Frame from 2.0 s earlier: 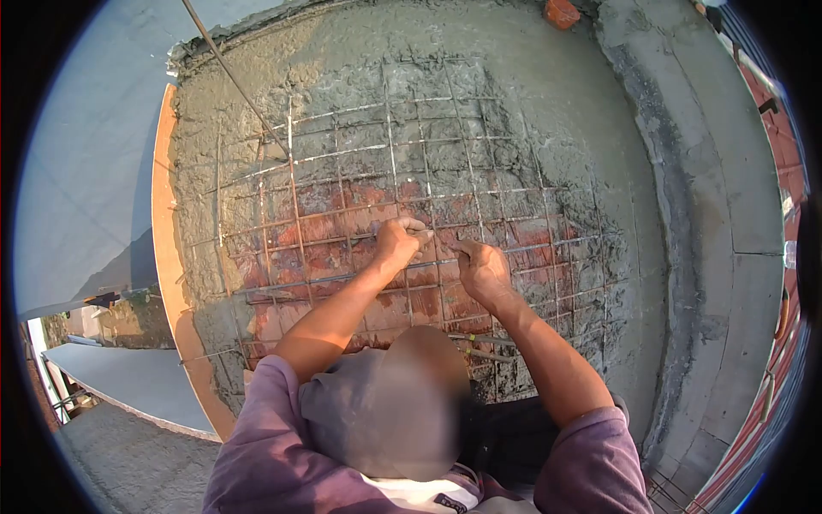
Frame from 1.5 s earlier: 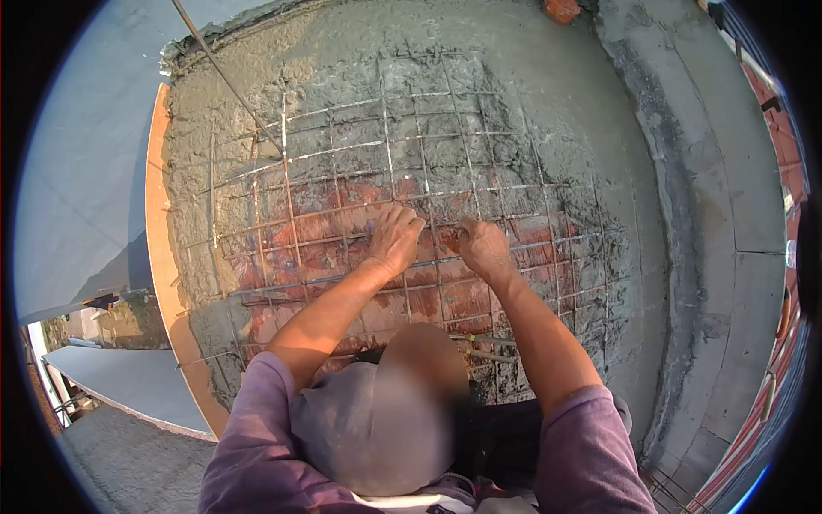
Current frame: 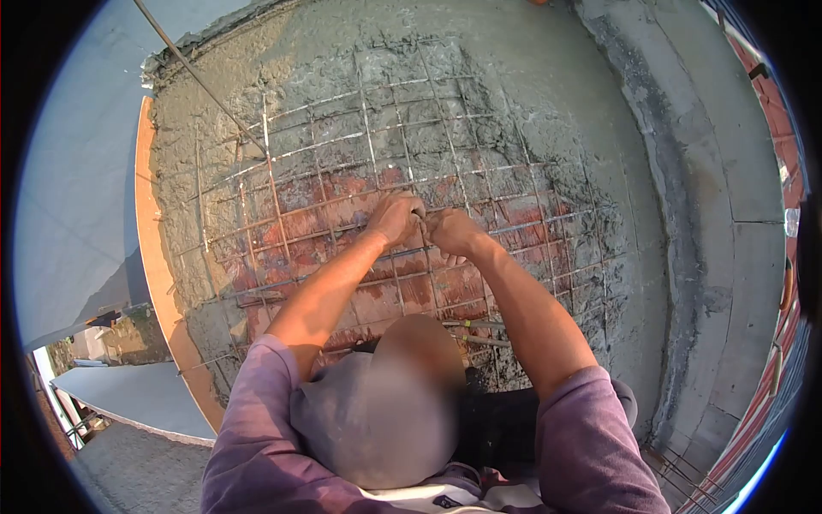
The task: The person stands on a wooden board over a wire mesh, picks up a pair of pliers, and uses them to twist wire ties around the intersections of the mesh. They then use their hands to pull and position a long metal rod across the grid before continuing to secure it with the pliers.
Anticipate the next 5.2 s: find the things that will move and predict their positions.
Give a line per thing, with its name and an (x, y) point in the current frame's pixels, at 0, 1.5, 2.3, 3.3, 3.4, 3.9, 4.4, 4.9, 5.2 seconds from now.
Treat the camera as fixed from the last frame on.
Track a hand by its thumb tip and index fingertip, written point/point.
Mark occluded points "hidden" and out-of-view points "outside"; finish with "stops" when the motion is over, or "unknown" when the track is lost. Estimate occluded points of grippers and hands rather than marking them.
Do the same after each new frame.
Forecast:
long-handled metal pliers: (473, 332) (457, 198) (465, 228) (480, 221) (477, 215) (478, 208) (481, 211) (482, 228) (495, 251)
left hand: (415, 218)/(417, 215) (403, 218)/(411, 190) (427, 230)/(434, 201) (460, 224)/(469, 204) (463, 223)/(467, 199) (458, 216)/(463, 184) (458, 224)/(459, 197) (452, 237)/(462, 221) (445, 244)/(449, 239)
right hand: (421, 234)/(432, 231) (496, 200)/(471, 186) (473, 263)/(484, 249) (484, 235)/(495, 225) (481, 207)/(485, 201) (483, 211)/(485, 188) (488, 222)/(492, 216) (488, 239)/(494, 239) (501, 267)/(509, 280)

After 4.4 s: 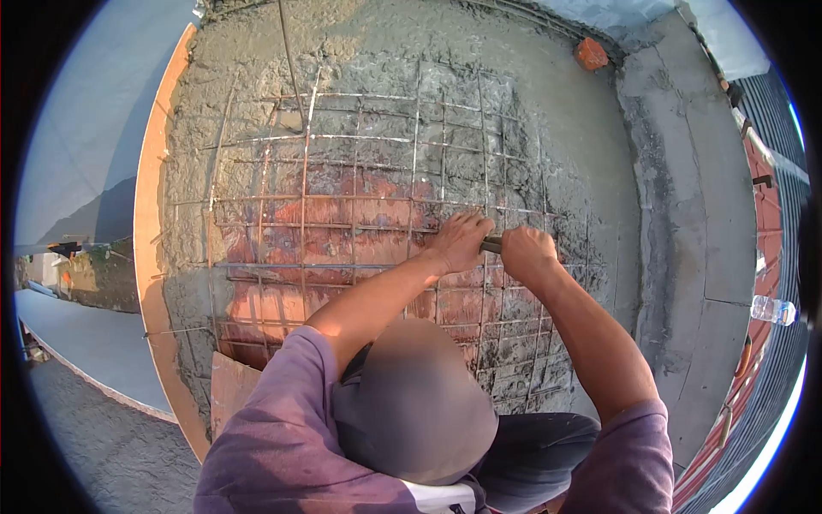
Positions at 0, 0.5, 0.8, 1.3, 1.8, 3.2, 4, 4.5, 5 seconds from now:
long-handled metal pliers: (492, 244) (488, 261) (501, 285) (470, 302) stops
thin wire tie: hidden hidden hidden (479, 271) (394, 187) (378, 201) (309, 189) (361, 234) (352, 228)
left hand: (478, 252)/(488, 228) (469, 262)/(481, 250) (470, 268)/(475, 264) (444, 278)/(437, 279) (369, 194)/(358, 195) (365, 201)/(351, 198) (301, 184)/(293, 188) (334, 246)/(330, 236) (339, 249)/(331, 232)
right hand: (509, 257)/(513, 252) (505, 272)/(509, 273) (514, 299)/(516, 312) (512, 284)/(520, 259) (415, 202)/(412, 196) (415, 215)/(408, 207) (329, 199)/(331, 201) (399, 229)/(401, 227) (381, 219)/(373, 217)

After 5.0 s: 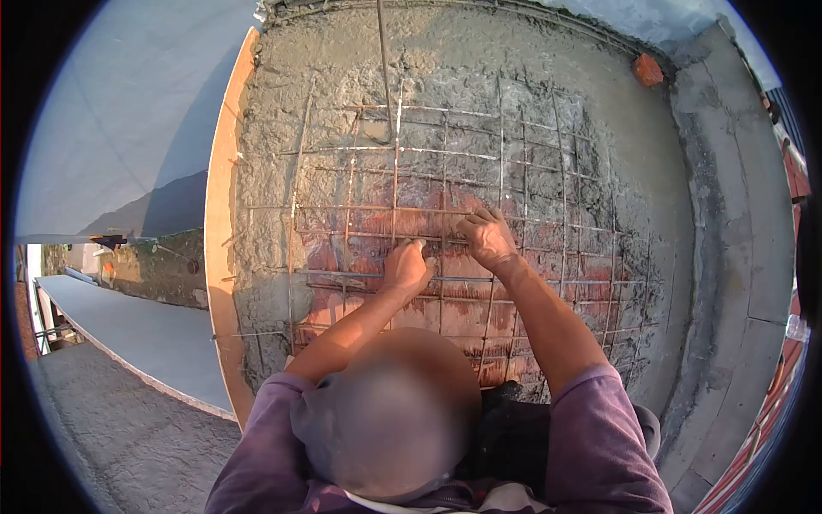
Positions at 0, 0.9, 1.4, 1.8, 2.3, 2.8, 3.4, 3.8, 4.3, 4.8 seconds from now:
long-handled metal pliers: (546, 315) (546, 315) (546, 315) (546, 315) (539, 307) (543, 278) (471, 224) (470, 220) (480, 251) (496, 254)
left hand: (429, 261)/(421, 245) (437, 239)/(439, 235) (441, 249)/(452, 234) (442, 245)/(451, 228) (447, 246)/(439, 242) (440, 252)/(432, 237) (430, 255)/(427, 234) (431, 253)/(428, 233) (462, 270)/(458, 239) (496, 259)/(492, 234)
right hand: (471, 234)/(464, 232) (460, 248)/(454, 245) (443, 262)/(446, 258) (461, 252)/(460, 254) (541, 336)/(555, 310) (553, 312)/(559, 300) (489, 231)/(494, 225) (479, 226)/(476, 201) (496, 281)/(504, 265) (502, 256)/(510, 252)

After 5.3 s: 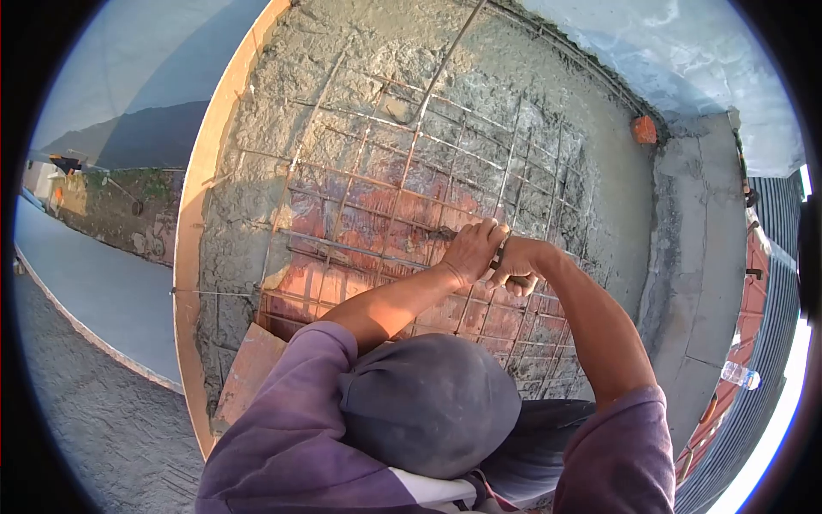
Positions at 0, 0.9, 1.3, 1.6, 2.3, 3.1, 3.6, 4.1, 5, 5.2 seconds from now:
long-handled metal pliers: (496, 256) (496, 257) (496, 260) (493, 261) (547, 283) (545, 351) (520, 364) (555, 337) (737, 347) (745, 342)
left hand: (493, 259)/(502, 232) (492, 260)/(497, 238) (488, 266)/(497, 238) (484, 259)/(501, 228) (481, 260)/(478, 262) (465, 232)/(464, 228) (494, 230)/(491, 227) (559, 222)/(555, 218) (521, 162)/(547, 162) (518, 151)/(543, 150)
right hand: (492, 286)/(505, 282) (497, 283)/(502, 281) (496, 287)/(501, 285) (502, 274)/(509, 271) (544, 305)/(543, 298) (534, 368)/(543, 355) (502, 374)/(517, 361) (534, 348)/(544, 336) (735, 338)/(729, 343) (744, 335)/(735, 342)

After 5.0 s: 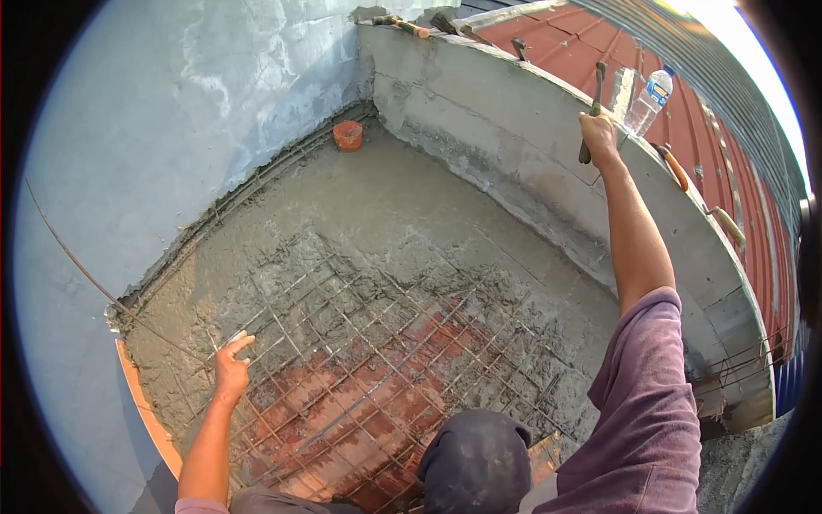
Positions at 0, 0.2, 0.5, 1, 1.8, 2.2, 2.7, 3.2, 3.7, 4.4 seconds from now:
long-handled metal pliers: (593, 113) (599, 90) (596, 86) (589, 97) (582, 97) stops
left hand: (241, 363)/(252, 339) (226, 369)/(236, 344) (208, 297)/(214, 284) (284, 479)/(291, 460) (421, 56)/(417, 70) outside (439, 7)/(441, 9) (443, 5)/(445, 6) (441, 11)/(445, 12) (453, 5)/(451, 4)
right hand: (580, 114)/(587, 124) (587, 91)/(597, 105) (584, 83)/(592, 98) (575, 97)/(583, 105) (574, 105)/(591, 100) (576, 103)/(593, 93) (577, 102)/(593, 92) unknown

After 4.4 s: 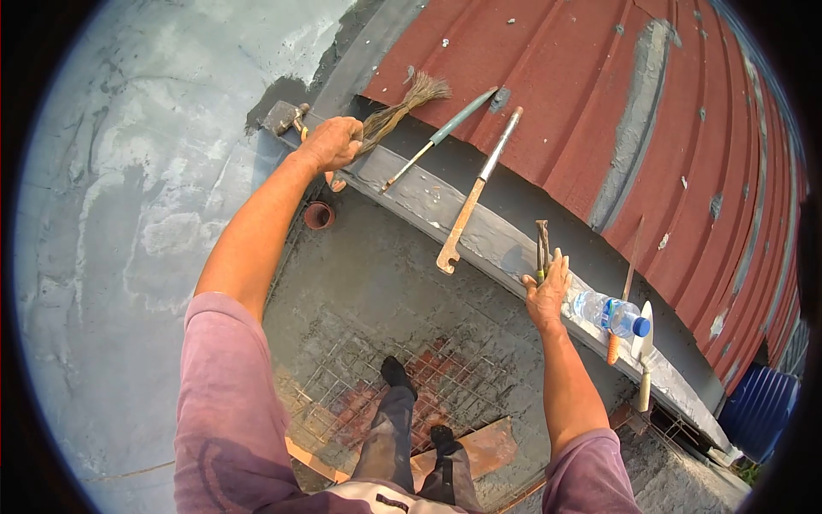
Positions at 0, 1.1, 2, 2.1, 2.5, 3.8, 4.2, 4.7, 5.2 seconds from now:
long-handled metal pliers: (542, 251) (539, 273) outside outside outside outside stops
thin wire tie: hidden (226, 492) outside outside outside outside outside outside outside
left hand: (355, 144)/(352, 141) (233, 507)/(233, 512) outside outside outside outside outside outside outside
right hand: (527, 279)/(558, 252) (520, 293)/(540, 283) outside unknown

